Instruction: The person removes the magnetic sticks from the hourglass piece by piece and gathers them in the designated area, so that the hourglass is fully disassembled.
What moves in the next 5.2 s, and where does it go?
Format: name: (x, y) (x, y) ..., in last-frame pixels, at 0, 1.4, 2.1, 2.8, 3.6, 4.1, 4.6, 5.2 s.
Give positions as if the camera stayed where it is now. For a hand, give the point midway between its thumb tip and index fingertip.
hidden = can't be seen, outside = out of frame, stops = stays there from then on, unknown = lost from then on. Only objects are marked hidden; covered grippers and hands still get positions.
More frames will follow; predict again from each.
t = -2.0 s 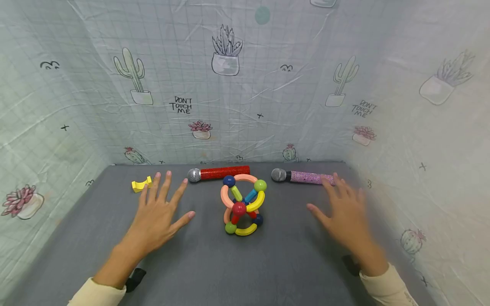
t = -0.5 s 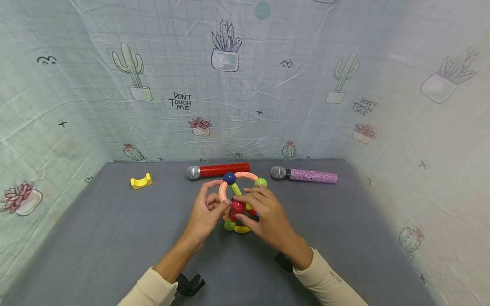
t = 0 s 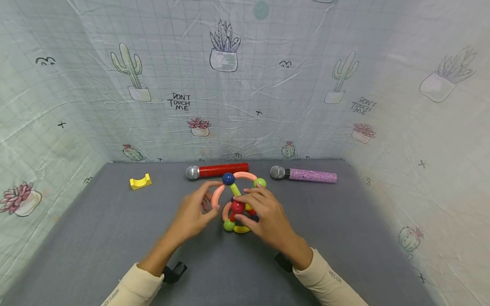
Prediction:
pink curved magnetic stick: (217, 195) (135, 228) (117, 242) (115, 244) stops
red magnetic ball: (238, 207) (238, 207) (238, 207) (238, 207) (238, 206) (236, 205) (219, 196) (186, 191)
left hand: (219, 197) (138, 229) (121, 243) (165, 214) (242, 210) (240, 207) (223, 198) (184, 192)
right hand: (233, 210) (245, 210) stops

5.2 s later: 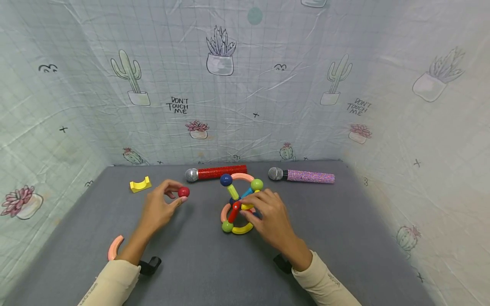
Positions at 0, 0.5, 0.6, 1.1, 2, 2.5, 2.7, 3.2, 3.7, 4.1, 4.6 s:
red magnetic ball: (184, 192) (170, 194) stops
red straight magnetic stick: (237, 207) (237, 207) (237, 207) (237, 207) (237, 207) (235, 207) (235, 207) (240, 204) (242, 201) (255, 201) (291, 203)
yellow curved magnetic stick: (249, 206) (249, 206) (249, 205) (249, 206) (249, 207) (256, 189) stops
left hand: (182, 193) (167, 193) (166, 193) (167, 191) (229, 182) stops
right hand: (238, 209) (238, 209) (238, 209) (239, 210) (239, 211) (231, 210) (231, 210) (237, 206) (240, 202) (254, 198) (290, 198)

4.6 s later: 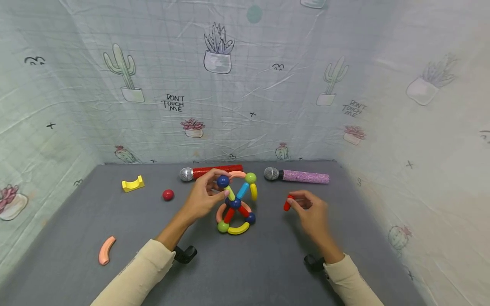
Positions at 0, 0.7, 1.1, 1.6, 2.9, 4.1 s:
red straight magnetic stick: (288, 203) (310, 213) stops
dark blue magnetic ball: (223, 182) (222, 182) (222, 182) (223, 182) (196, 178) (157, 190)
left hand: (228, 185) (229, 184) (229, 185) (225, 183) (199, 179) (156, 188)
right hand: (287, 198) (309, 205) (301, 198) (266, 193) (226, 193) (231, 200)

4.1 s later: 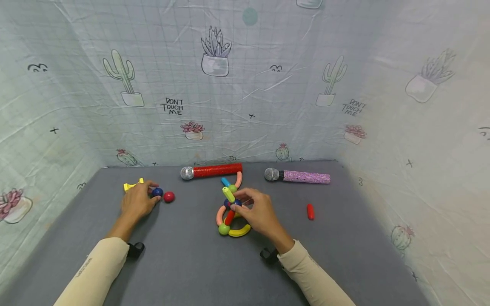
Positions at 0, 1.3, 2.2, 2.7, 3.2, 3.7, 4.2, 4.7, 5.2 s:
lime green straight magnetic stick: (229, 195) (228, 195) (225, 205) (221, 207) (170, 226) (134, 244) (131, 248) stops
left hand: (157, 191) (223, 196) (222, 208) (219, 209) (169, 225) (139, 239) (136, 240) (167, 216) (209, 196)
right hand: (230, 202) (230, 205) (230, 205) (230, 206) (230, 205) (231, 205) (233, 206) (235, 196) (237, 187)

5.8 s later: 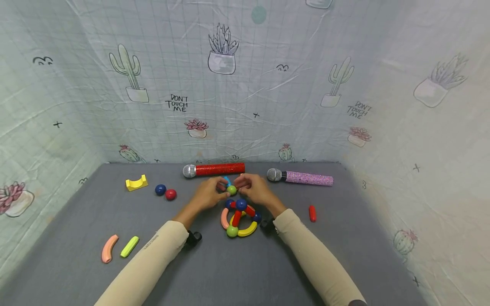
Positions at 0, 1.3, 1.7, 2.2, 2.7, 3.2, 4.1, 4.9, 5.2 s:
pink curved magnetic stick: (240, 184) (238, 194) (240, 195) (239, 195) (235, 194) (238, 198) (233, 186) (199, 201) (174, 217)
green magnetic ball: (232, 190) (228, 190) (227, 189) (227, 188) (228, 188) (233, 188) (241, 182) stops
light blue straight magnetic stick: (227, 181) (231, 180) (232, 180) (235, 182) (237, 183) (242, 186) (245, 194) (244, 189) (245, 189)
left hand: (227, 189) (229, 189) (228, 188) (228, 189) (229, 189) (230, 185) (232, 187) (201, 199) (176, 217)

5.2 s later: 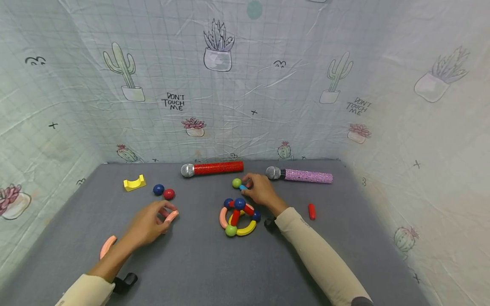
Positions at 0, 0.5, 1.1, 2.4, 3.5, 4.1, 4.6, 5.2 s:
pink curved magnetic stick: (171, 217) (151, 233) hidden hidden (148, 236) stops
green magnetic ball: (237, 183) (234, 186) (231, 188) (194, 183) (182, 184) stops
light blue straight magnetic stick: (243, 188) (243, 189) (241, 189) (241, 191) (279, 193) (319, 207) (317, 210) (320, 215)
left hand: (173, 216) (156, 231) (206, 199) (194, 184) (187, 185) (208, 201) (219, 208) (238, 206)
right hand: (240, 188) (239, 189) (239, 189) (238, 191) (277, 194) (319, 209) (313, 206) (247, 209)

